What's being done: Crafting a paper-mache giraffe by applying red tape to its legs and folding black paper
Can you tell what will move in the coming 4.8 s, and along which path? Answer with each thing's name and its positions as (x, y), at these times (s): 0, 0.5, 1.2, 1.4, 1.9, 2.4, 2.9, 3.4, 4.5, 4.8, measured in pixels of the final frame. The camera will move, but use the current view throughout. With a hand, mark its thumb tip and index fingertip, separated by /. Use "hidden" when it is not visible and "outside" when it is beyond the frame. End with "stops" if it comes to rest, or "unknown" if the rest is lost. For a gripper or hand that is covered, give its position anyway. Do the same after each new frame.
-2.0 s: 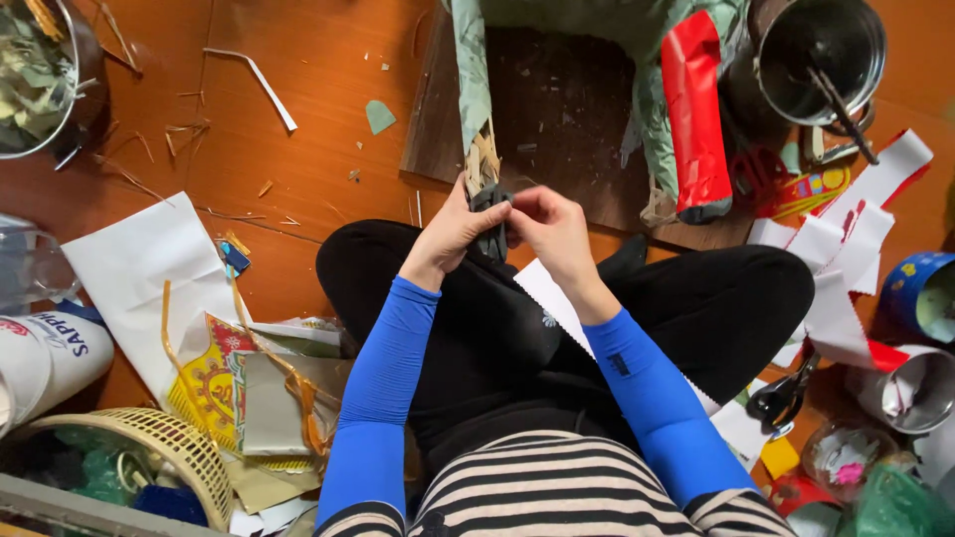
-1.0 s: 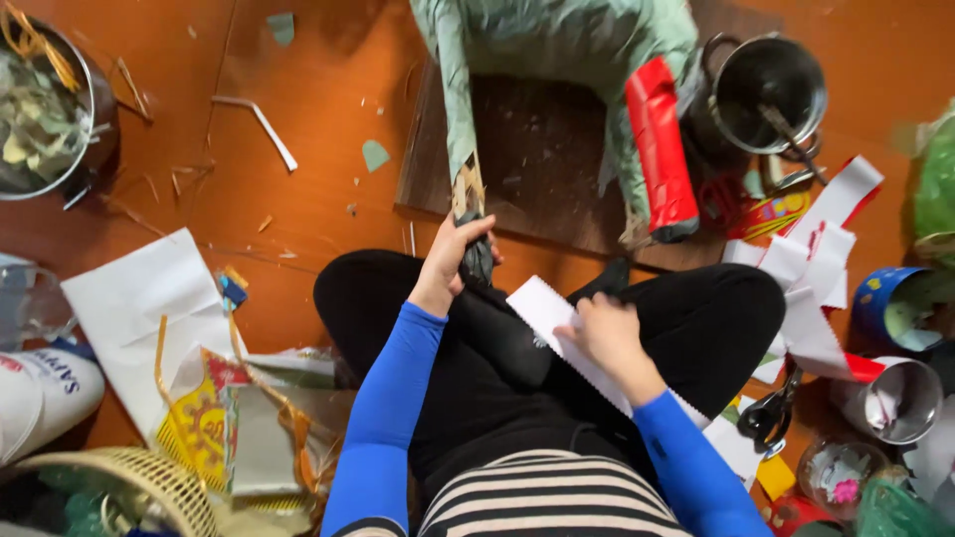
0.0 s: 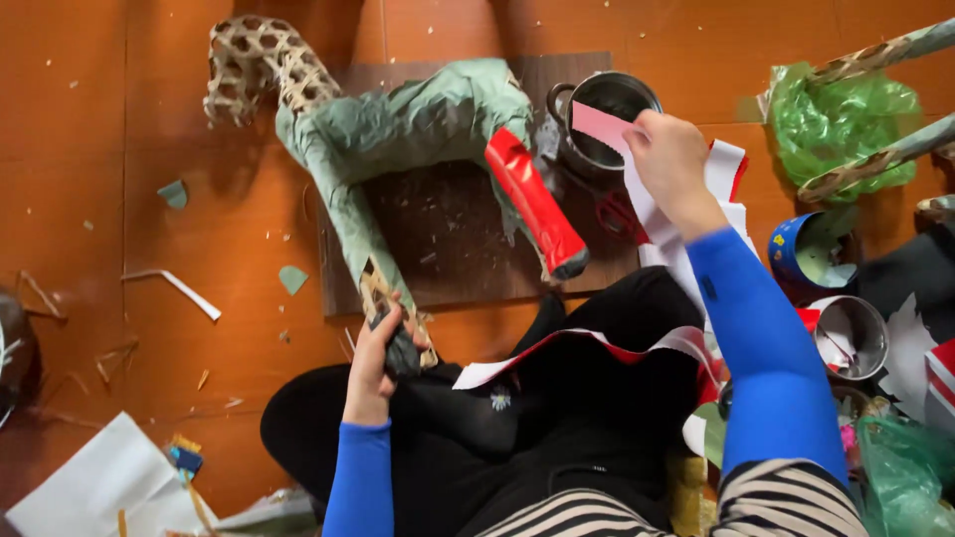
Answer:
paper-mache giraffe figure: (403, 131) (410, 105) (394, 155) (396, 174) (351, 200) (353, 217) (353, 217) (353, 217) (367, 199) (364, 195)
red paper strip with white back: (649, 201) (600, 194) (573, 257) (506, 305) (465, 314) (479, 315) (478, 310) (478, 313) (492, 295) (418, 284)
white-backed paper strip with zigzag edges: (582, 340) (478, 432) stops
left hand: (395, 309)/(395, 299) (398, 313)/(392, 307) (389, 295)/(394, 297) (350, 303)/(382, 299) (340, 366)/(364, 362) (383, 358)/(379, 364) (365, 382)/(366, 388) (376, 383)/(360, 374) (381, 337)/(385, 321) (384, 349)/(365, 331)
right hand: (625, 133)/(639, 138) (557, 139)/(572, 113) (530, 277)/(515, 262) (421, 351)/(391, 334) (397, 396)/(371, 365) (407, 385)/(381, 368) (438, 354)/(443, 353) (412, 368)/(420, 363) (362, 325)/(386, 309) (378, 329)/(382, 320)

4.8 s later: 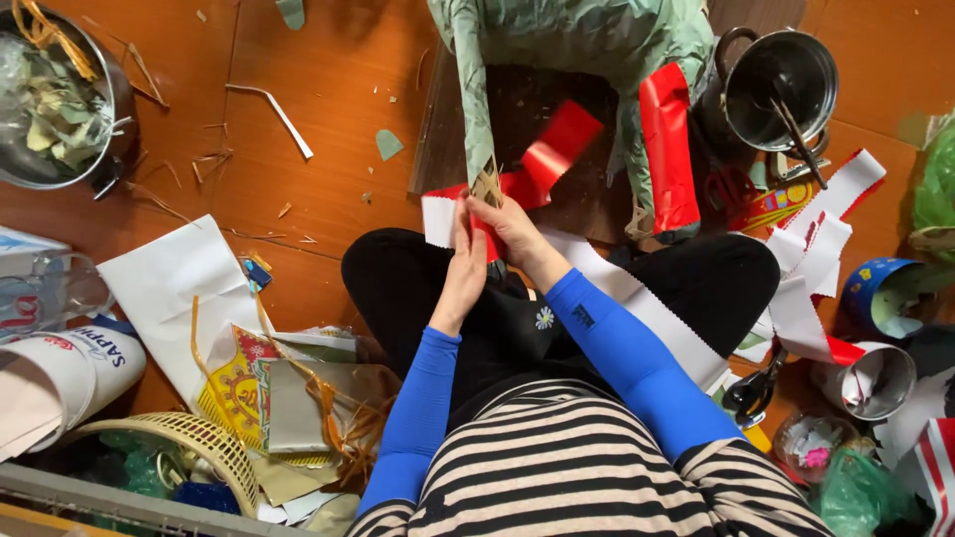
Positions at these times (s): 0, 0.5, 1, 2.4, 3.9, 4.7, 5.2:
red paper strip with white back: (540, 164) (434, 76) (517, 186) (471, 121) (476, 202) (508, 138) (500, 134)
left hand: (476, 220)/(457, 195) (505, 129)/(512, 101) (495, 214)/(466, 198) (529, 158)/(539, 100) (499, 214)/(447, 163) (486, 156)/(442, 134) (485, 182)/(446, 143)
right hand: (466, 199)/(469, 192) (454, 236)/(483, 185) (500, 202)/(508, 225) (484, 201)/(492, 179) (458, 165)/(460, 167) (492, 150)/(492, 172) (470, 146)/(468, 144)

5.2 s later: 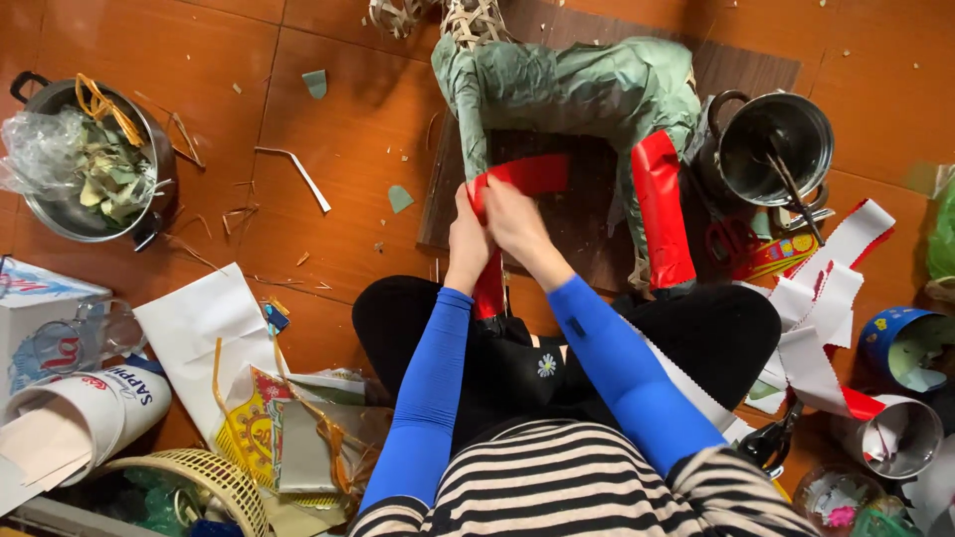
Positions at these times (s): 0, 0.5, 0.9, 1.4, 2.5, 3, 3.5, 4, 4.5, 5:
paper-mache giraffe figure: (555, 90) (562, 93) (553, 98) (547, 100) (543, 70) (542, 74) (532, 79) (543, 101) (542, 98) (524, 100)
red paper strip with white back: (515, 176) (470, 203) (475, 254) (481, 187) (464, 219) (463, 225) (455, 233) (470, 239) (468, 234) (456, 228)
wooden glue stick: (795, 197) (795, 197) (795, 197) (795, 197) (795, 197) (778, 161) (715, 191) (483, 201) (492, 217) (739, 180)
left hand: (501, 220)/(464, 184) (496, 216)/(442, 172) (491, 150)/(460, 86) (484, 180)/(454, 161) (452, 150)/(421, 95) (463, 150)/(453, 117) (445, 137)/(442, 113) (422, 158)/(429, 139) (426, 157)/(430, 138) (429, 152)/(456, 149)
right hand: (486, 188)/(485, 185) (467, 158)/(469, 161) (476, 190)/(472, 180) (496, 176)/(507, 190) (543, 165)/(547, 137) (775, 174)/(774, 179) (723, 226)/(717, 205) (515, 229)/(500, 210) (537, 240)/(520, 219) (729, 188)/(738, 165)

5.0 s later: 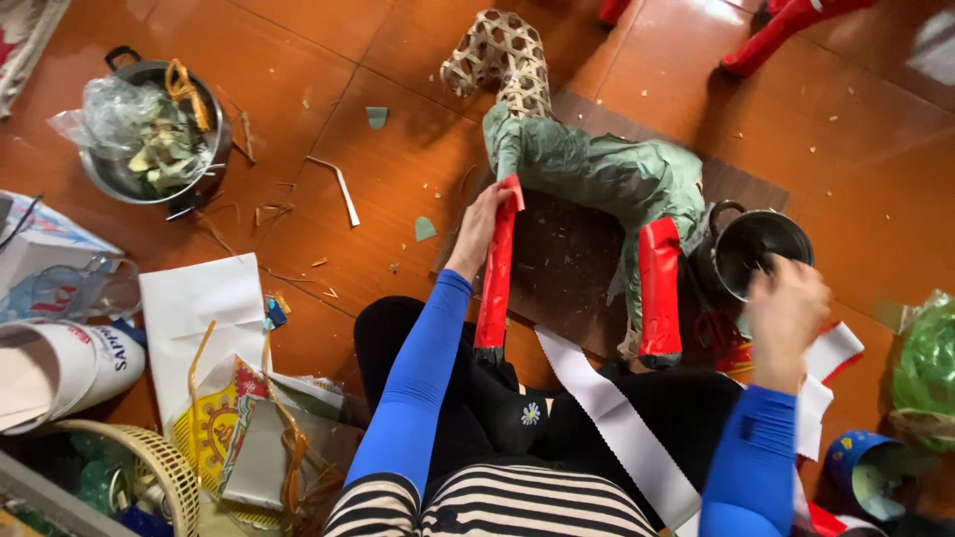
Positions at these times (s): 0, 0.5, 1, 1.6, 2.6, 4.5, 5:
paper-mache giraffe figure: (585, 167) (585, 188) (569, 185) (563, 173) (617, 246) hidden hidden
red paper strip with white back: (498, 265) (499, 291) (492, 297) (498, 247) (569, 195) hidden hidden
left hand: (492, 192)/(513, 196) (527, 199)/(526, 206) (534, 209)/(522, 209) (504, 284)/(500, 268) (530, 278)/(534, 275) unknown
right hand: (755, 278)/(764, 259) (521, 189)/(520, 200) (509, 200)/(499, 212) (520, 143)/(494, 166) (596, 223)/(573, 209) (809, 515)/(827, 506) outside

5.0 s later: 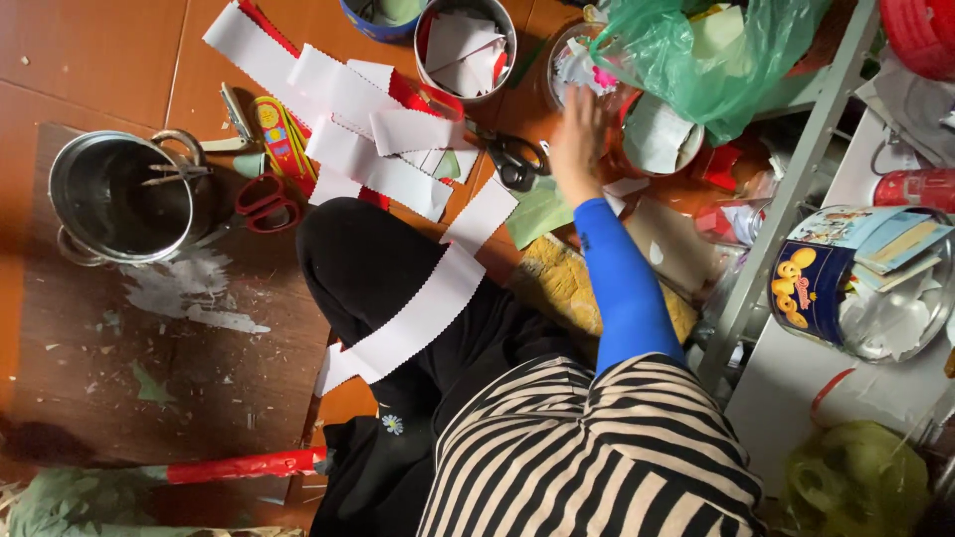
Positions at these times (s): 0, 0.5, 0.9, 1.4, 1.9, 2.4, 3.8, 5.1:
red paper strip with white back: hidden hidden hidden (125, 518) outside hidden hidden hidden
right hand: (562, 125)/(563, 84) (517, 64)/(519, 60) (347, 142)/(341, 143) (290, 161)/(304, 154) (256, 174)/(271, 169) (316, 137)/(330, 129) (492, 25)/(488, 13) outside

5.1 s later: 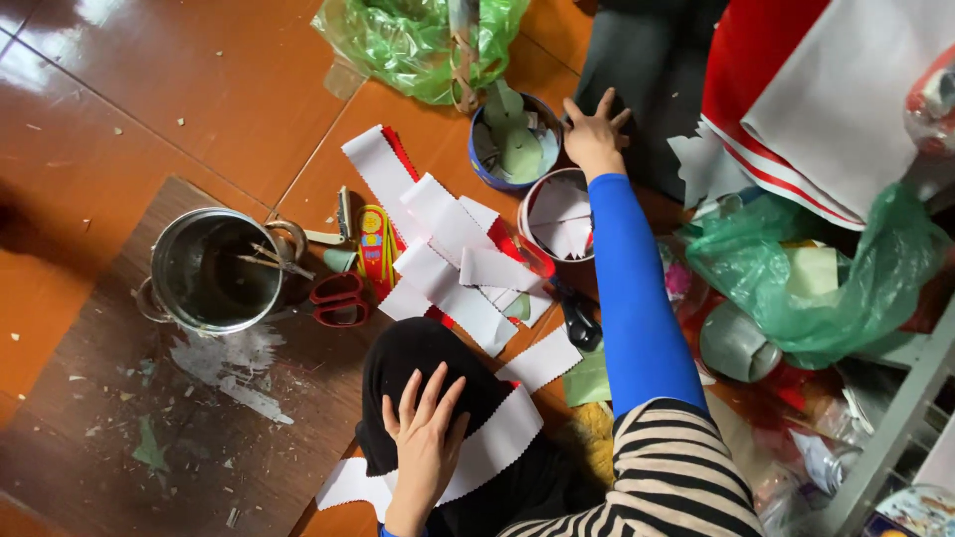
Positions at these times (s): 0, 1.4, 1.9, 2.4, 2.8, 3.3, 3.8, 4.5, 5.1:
black paper sheet: (645, 75) (775, 49) (607, 226) (434, 408) outside outside outside outside outside
left hand: (466, 419)/(462, 382) (475, 429)/(469, 401) (248, 534)/(249, 503) outside outside outside outside outside outside
right hand: (564, 124)/(566, 99) outside unknown

